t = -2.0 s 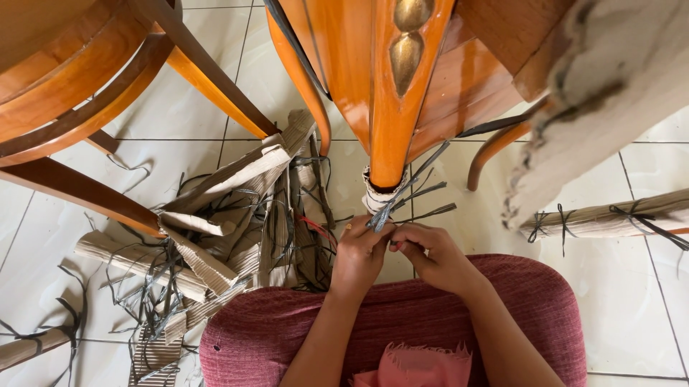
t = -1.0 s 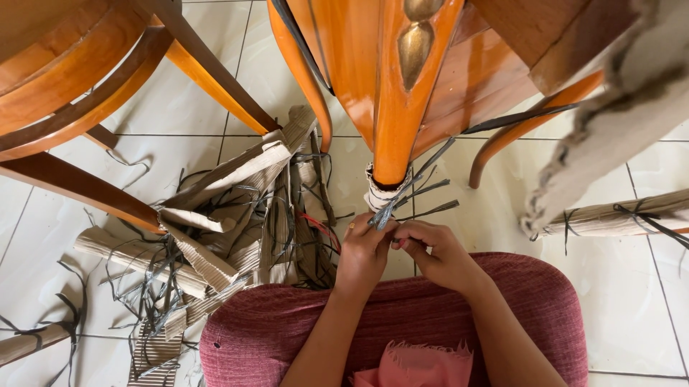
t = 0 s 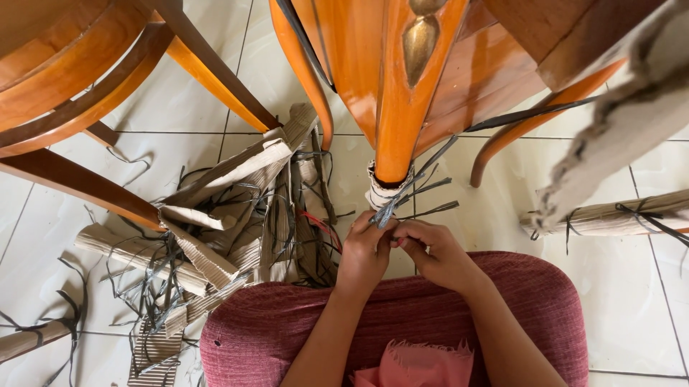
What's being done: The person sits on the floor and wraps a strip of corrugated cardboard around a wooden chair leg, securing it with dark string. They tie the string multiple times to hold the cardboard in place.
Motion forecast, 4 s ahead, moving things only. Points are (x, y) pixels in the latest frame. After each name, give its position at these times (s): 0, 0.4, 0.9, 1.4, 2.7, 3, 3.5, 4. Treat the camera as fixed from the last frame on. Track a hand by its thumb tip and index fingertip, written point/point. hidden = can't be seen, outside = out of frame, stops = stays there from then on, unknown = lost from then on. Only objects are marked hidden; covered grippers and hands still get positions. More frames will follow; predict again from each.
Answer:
left hand: (388, 229)/(397, 225) (387, 230)/(398, 224) (387, 230)/(398, 224) (386, 229)/(396, 225) (389, 222)/(393, 227) (385, 225)/(388, 228) (382, 220)/(379, 220) (360, 218)/(369, 215)
right hand: (397, 234)/(390, 242) (397, 235)/(390, 243) (396, 234)/(388, 242) (394, 233)/(389, 241) (388, 242)/(379, 244) (403, 232)/(390, 219) (392, 224)/(388, 224) (399, 221)/(391, 221)

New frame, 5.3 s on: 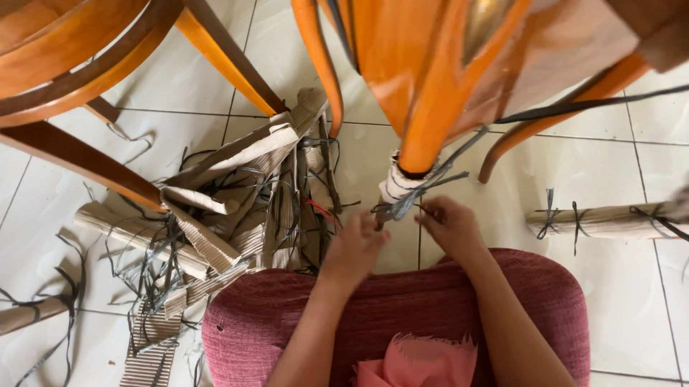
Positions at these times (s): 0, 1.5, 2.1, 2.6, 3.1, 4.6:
dark plastic string: hidden (343, 223) (438, 194) (382, 202) (372, 205) (392, 232)
left hand: (387, 235)/(377, 227) (437, 344)/(410, 333) (383, 269)/(365, 265) (365, 190)/(367, 192) (344, 198)/(357, 195) (399, 223)/(392, 221)
right hand: (419, 220)/(424, 214) (362, 231)/(363, 232) (454, 207)/(450, 205) (402, 190)/(399, 189) (401, 202)/(399, 205) (403, 260)/(397, 264)

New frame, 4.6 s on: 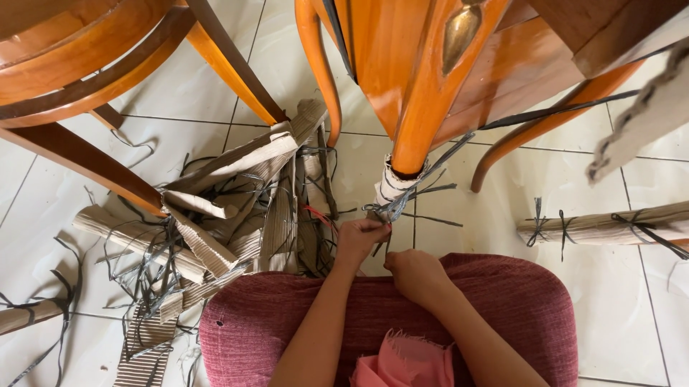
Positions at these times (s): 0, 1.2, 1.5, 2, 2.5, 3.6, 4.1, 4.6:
dark plastic string: (385, 236) (386, 233) (385, 229) (380, 227) (381, 232) (370, 219) (368, 217) (365, 218)
left hand: (392, 228)/(386, 227) (387, 224)/(380, 228) (384, 230)/(381, 233) (378, 231)/(374, 222) (371, 236)/(373, 239) (333, 212)/(341, 226) (331, 207)/(339, 220) (330, 206)/(338, 218)
right hand: (396, 264)/(390, 268) (388, 231)/(386, 225) (387, 229)/(388, 224) (387, 230)/(388, 222) (382, 233)/(386, 225) (402, 222)/(394, 224) (393, 231)/(389, 236) (386, 241)/(388, 245)

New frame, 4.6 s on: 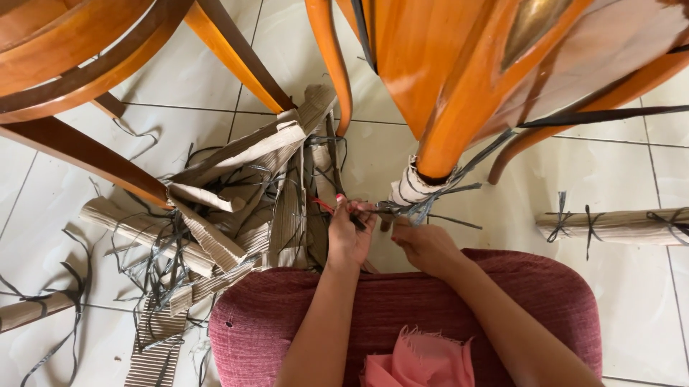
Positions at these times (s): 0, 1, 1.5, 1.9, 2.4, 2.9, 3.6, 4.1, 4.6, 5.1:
dark plastic string: (376, 213) (391, 223) (391, 223) (395, 226) (393, 228) (398, 224) stops
left hand: (340, 200)/(348, 213) (398, 217)/(393, 216) (404, 214)/(398, 213) (403, 218)/(397, 215) (401, 217)/(396, 213) (405, 219)/(398, 212) stops
right hand: (398, 238)/(401, 241) (403, 233)/(405, 238) (398, 243)/(397, 249) (411, 222)/(409, 223) (398, 233)/(401, 232) (416, 214)/(411, 214) (411, 214)/(412, 212) (407, 214)/(403, 214) stops

